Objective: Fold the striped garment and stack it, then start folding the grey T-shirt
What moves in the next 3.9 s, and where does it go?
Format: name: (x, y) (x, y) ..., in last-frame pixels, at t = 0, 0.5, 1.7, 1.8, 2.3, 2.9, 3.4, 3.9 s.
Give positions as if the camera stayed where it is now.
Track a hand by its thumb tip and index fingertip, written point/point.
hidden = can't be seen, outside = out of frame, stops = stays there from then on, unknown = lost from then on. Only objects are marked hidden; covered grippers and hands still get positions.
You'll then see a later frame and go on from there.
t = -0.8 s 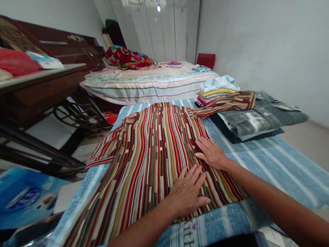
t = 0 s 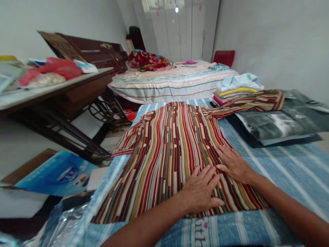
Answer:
right hand: (217, 165)/(215, 150) (226, 174)/(222, 157) (233, 184)/(228, 166) (236, 182)/(229, 165) (233, 175)/(227, 164) (219, 186)/(225, 168) (220, 189)/(225, 170) (219, 189)/(224, 170)

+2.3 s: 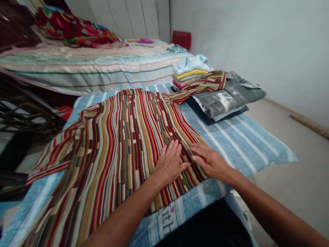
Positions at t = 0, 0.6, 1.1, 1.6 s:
left hand: (188, 163)/(181, 146) (189, 163)/(180, 146) (185, 155)/(177, 141) (183, 151)/(173, 137)
right hand: (193, 159)/(188, 150) (183, 173)/(188, 153) stops

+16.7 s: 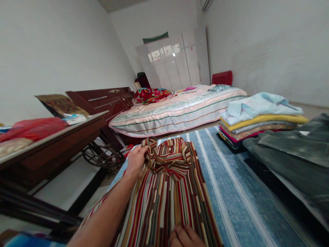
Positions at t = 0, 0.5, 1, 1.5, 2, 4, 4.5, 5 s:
red and brown striped shirt: (163, 196) (161, 198) (163, 201) (164, 203) (161, 211) (161, 209) (163, 211) (162, 212)
left hand: (148, 147)/(150, 147) (134, 161)/(136, 158) (134, 164)/(136, 164) (115, 172)/(118, 168) (109, 193)/(109, 196) (103, 193)/(101, 197) unknown

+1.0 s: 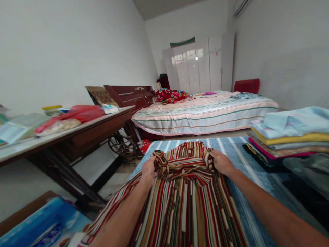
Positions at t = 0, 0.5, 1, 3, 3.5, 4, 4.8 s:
red and brown striped shirt: (182, 199) (182, 201) (178, 208) (180, 207) (178, 209) (177, 210) (180, 212)
left hand: (158, 156)/(159, 157) (141, 160)/(144, 157) (134, 178)/(134, 181) (133, 176)/(130, 180) unknown

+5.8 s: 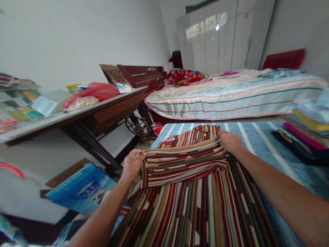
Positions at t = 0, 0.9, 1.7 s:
left hand: (148, 153)/(143, 154) (148, 151)/(146, 149) (151, 151)/(149, 149)
right hand: (224, 137)/(220, 136) (201, 169)/(202, 174) (220, 166)/(218, 165)

